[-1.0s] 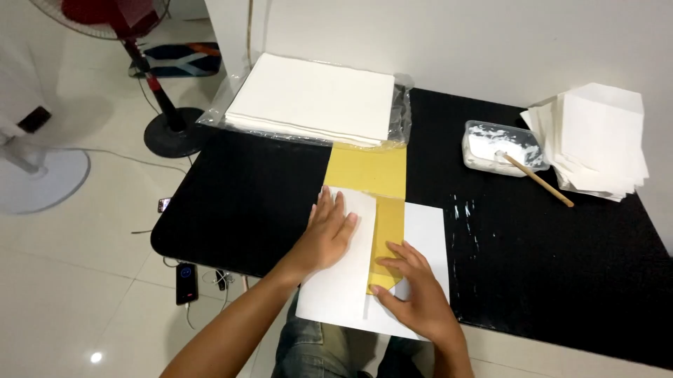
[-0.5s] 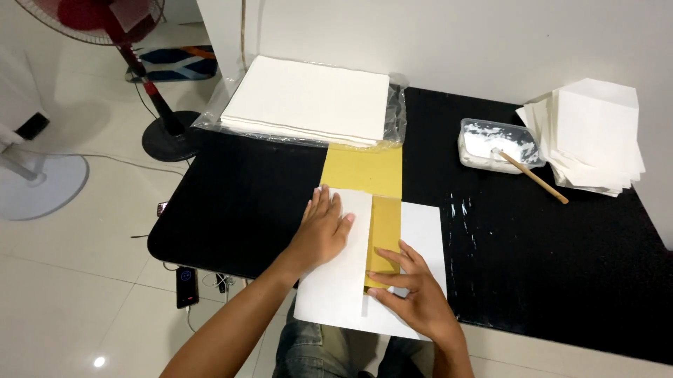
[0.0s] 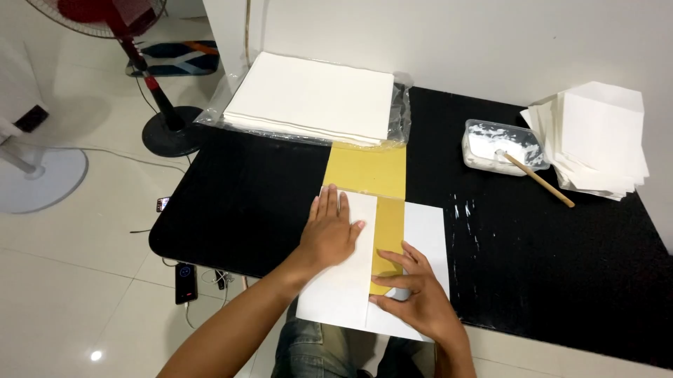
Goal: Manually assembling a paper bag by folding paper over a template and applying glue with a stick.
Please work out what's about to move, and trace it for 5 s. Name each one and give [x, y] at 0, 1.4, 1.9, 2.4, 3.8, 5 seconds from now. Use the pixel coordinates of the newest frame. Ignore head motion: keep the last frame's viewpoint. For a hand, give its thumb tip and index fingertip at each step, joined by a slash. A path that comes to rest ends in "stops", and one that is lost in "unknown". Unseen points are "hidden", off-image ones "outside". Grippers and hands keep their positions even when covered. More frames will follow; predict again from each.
white paper sheet: [363, 266] [360, 252] stops
left hand: [362, 220]/[343, 193] [355, 210]/[345, 186] [329, 329]/[310, 268] [331, 250]/[333, 218] [363, 225]/[365, 195] [373, 228]/[371, 188]
right hand: [373, 301]/[370, 284] [358, 277]/[365, 244] [364, 272]/[367, 245] [408, 285]/[424, 268] [430, 233]/[445, 254] [377, 225]/[386, 220]

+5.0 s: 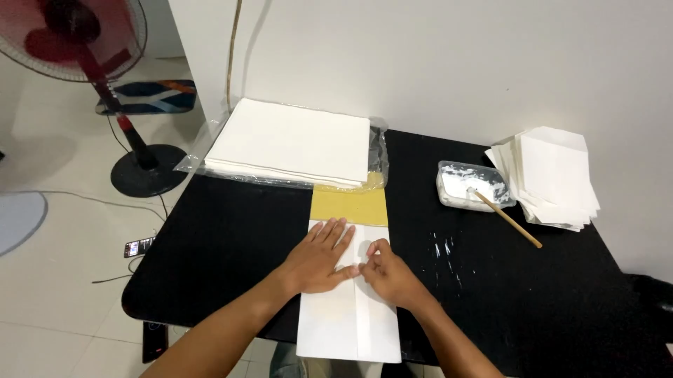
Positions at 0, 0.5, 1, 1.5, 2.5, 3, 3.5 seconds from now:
white paper sheet: [348, 292] [350, 292] [351, 290] [349, 288] [347, 275] [349, 275] [358, 278]
left hand: [359, 269]/[354, 228] [370, 294]/[363, 242] [366, 290]/[365, 237] [368, 295]/[365, 236] [363, 273]/[365, 228] [363, 271]/[361, 219] [365, 260]/[363, 220]
right hand: [362, 265]/[371, 260] [378, 275]/[368, 258] [393, 317]/[384, 287] [399, 357]/[392, 334] [319, 368]/[298, 305] [352, 344]/[351, 297] [415, 323]/[422, 296]

